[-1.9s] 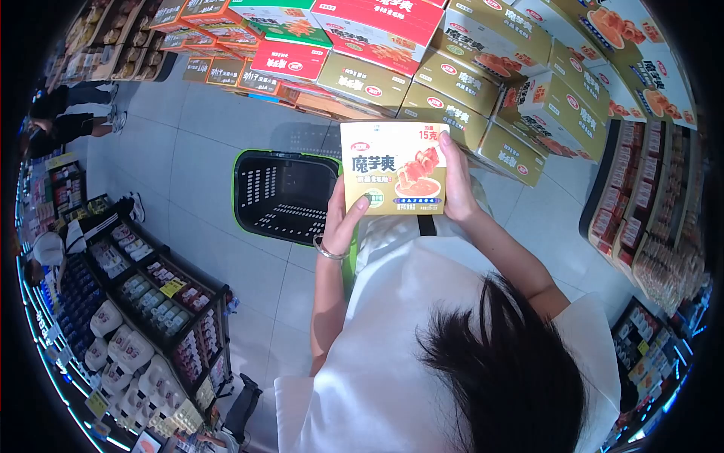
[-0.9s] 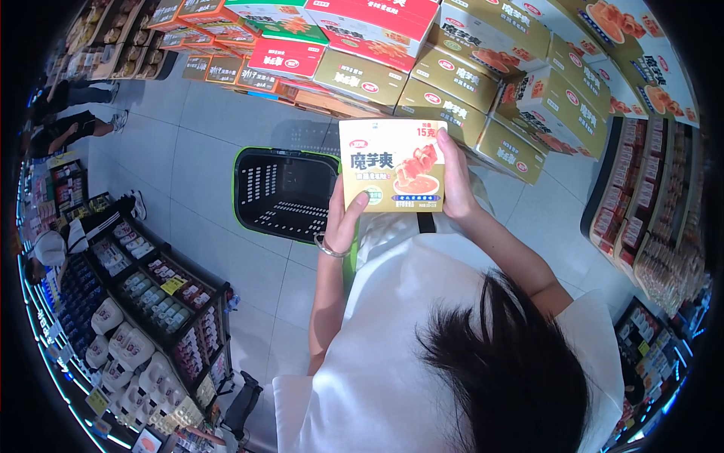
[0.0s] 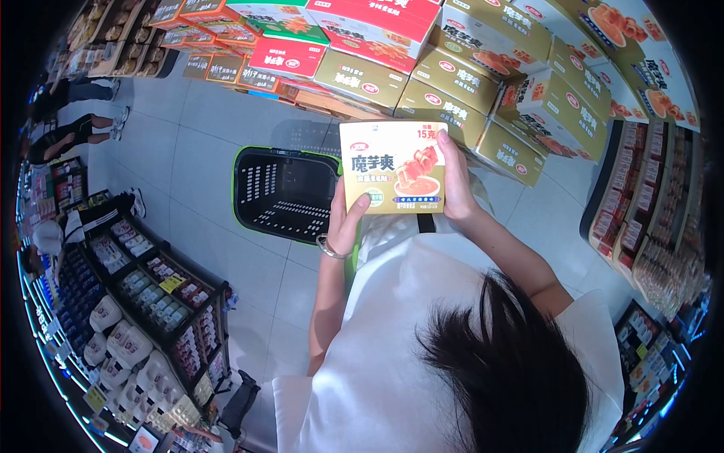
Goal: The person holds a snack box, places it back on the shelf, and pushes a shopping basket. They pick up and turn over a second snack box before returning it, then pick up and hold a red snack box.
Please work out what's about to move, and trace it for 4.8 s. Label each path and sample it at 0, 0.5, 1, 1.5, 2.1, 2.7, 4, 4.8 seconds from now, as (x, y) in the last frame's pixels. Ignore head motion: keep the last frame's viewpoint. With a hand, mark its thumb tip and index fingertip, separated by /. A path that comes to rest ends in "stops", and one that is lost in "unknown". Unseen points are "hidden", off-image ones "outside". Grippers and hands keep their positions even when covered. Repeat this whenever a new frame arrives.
gold and white konjac snack box: (393, 168) (392, 166) (392, 165) (392, 166) (392, 164) (393, 164) (383, 171) (373, 170)
right hand: (442, 133)/(415, 135) (440, 132)/(416, 136) (439, 131)/(415, 137) (440, 132)/(415, 136) (440, 131)/(417, 135) (440, 130)/(418, 135) (429, 139)/(415, 138) (400, 180)/(378, 119)

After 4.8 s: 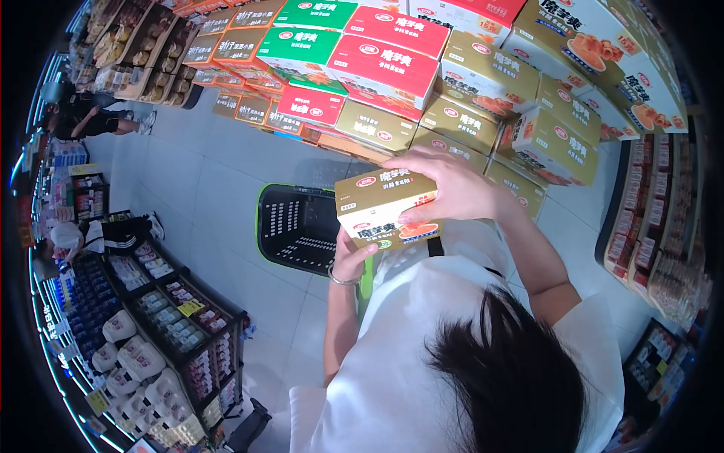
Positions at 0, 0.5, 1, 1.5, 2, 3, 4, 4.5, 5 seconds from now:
gold and white konjac snack box: (388, 210) (465, 168) (474, 136) (467, 127) (469, 121) (477, 106) (475, 101) (472, 105) (480, 108)
left hand: (376, 246)/(366, 213) (389, 223)/(386, 207) (391, 221)/(391, 212) (393, 220)/(393, 211) (393, 218)/(393, 209) (392, 220)/(391, 214) (387, 227)/(386, 216) (387, 227)/(386, 216) (387, 219)/(385, 209)
right hand: (409, 218)/(391, 167) (474, 193)/(485, 136) (480, 163)/(506, 120) (472, 158)/(495, 114) (473, 150)/(496, 105) (486, 138)/(502, 94) (479, 138)/(492, 87) (481, 136)/(493, 85) (443, 171)/(448, 132)

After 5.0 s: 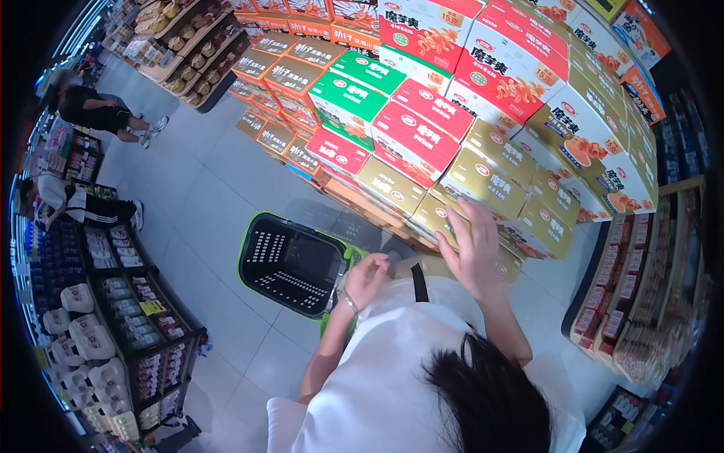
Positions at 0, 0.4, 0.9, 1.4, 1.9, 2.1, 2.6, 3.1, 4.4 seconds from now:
black wheeled shopping basket with green handle: (293, 264) (293, 264) (293, 264) (292, 266) (287, 269) (287, 271) (287, 272) (285, 281) (309, 289)
left hand: (386, 267)/(386, 258) (386, 264)/(384, 255) (385, 265)/(384, 256) (361, 293)/(343, 265) (349, 327)/(338, 317) (338, 349)/(324, 337) (331, 379)/(316, 371) (352, 409)/(350, 401) (423, 404)/(419, 399)
right hand: (446, 234)/(460, 204) (435, 239)/(443, 204) (437, 237)/(446, 205) (376, 273)/(368, 241) (346, 315)/(333, 311) (343, 322)/(330, 320) (340, 351)/(321, 349) (369, 386)/(372, 377) (446, 396)/(445, 384)

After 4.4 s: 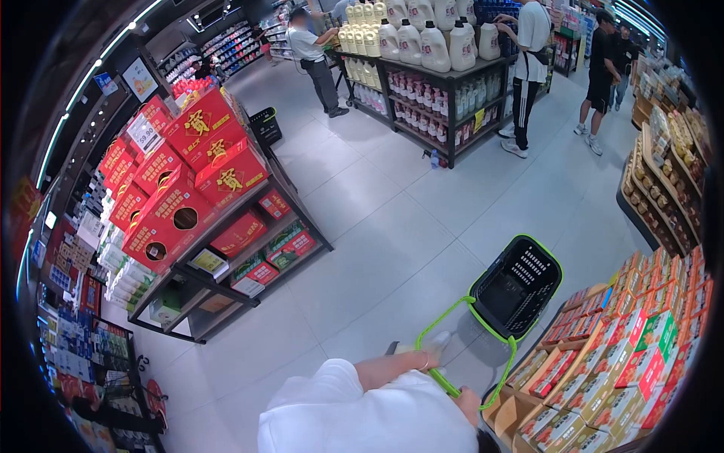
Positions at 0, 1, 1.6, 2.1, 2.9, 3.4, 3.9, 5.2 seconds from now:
black wheeled shopping basket with green handle: (516, 288) (455, 311) (427, 331) (394, 385) (340, 367) (323, 339) (361, 348) (410, 283)
left hand: (425, 370)/(429, 367) (351, 372)/(358, 371) (324, 386)/(331, 385) (289, 397)/(297, 394) (262, 359)/(269, 360) (271, 332)/(275, 333) (305, 321)/(313, 325) (365, 253)/(367, 258)
right hand: (448, 395)/(457, 396) (382, 409)/(388, 407) (347, 420)/(355, 421) (304, 431)/(309, 433) (263, 394)/(269, 399) (257, 364)/(261, 370) (284, 354)/(288, 361) (330, 277)/(329, 284)

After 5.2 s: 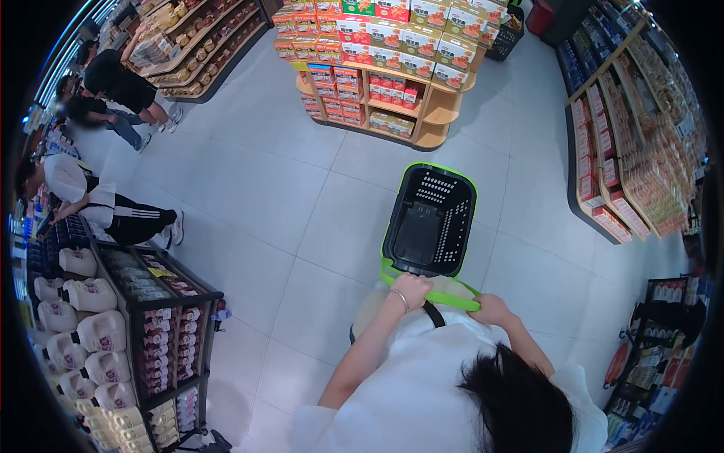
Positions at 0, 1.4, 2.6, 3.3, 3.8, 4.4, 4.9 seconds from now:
black wheeled shopping basket with green handle: (430, 222) (396, 158) (427, 92) (418, 68) (391, 44) stops
left hand: (419, 297)/(423, 292) (366, 212)/(371, 206) (396, 96)/(397, 96) (370, 78)/(392, 76) (359, 55)/(366, 53) (368, 18)/(378, 13) outside
right hand: (468, 312)/(473, 310) (399, 252)/(404, 256) (406, 139)/(411, 143) (370, 85)/(372, 89) (351, 51)/(351, 54) (357, 44)/(357, 48) (357, 44)/(356, 48)

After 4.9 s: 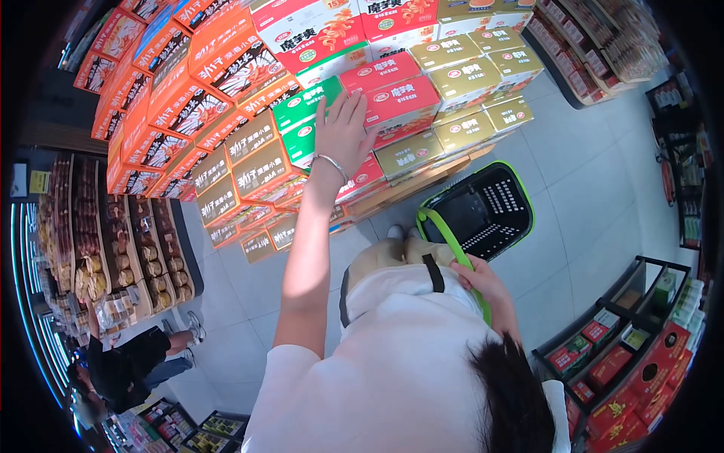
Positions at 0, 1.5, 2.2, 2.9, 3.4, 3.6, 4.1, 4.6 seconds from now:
black wheeled shopping basket with green handle: (480, 213) (468, 208) (470, 207) (472, 205) (462, 207) (461, 207) (457, 208) (452, 209)
left hand: (373, 129)/(365, 98) (324, 147)/(315, 117) (324, 153)/(313, 119) (362, 199)/(361, 195) (334, 184)/(354, 186) (334, 182)/(351, 184) (341, 193)/(353, 193) (323, 219)/(332, 221)
right hand: (454, 266)/(453, 267) (449, 251)/(447, 250) (452, 250)/(448, 248) stops

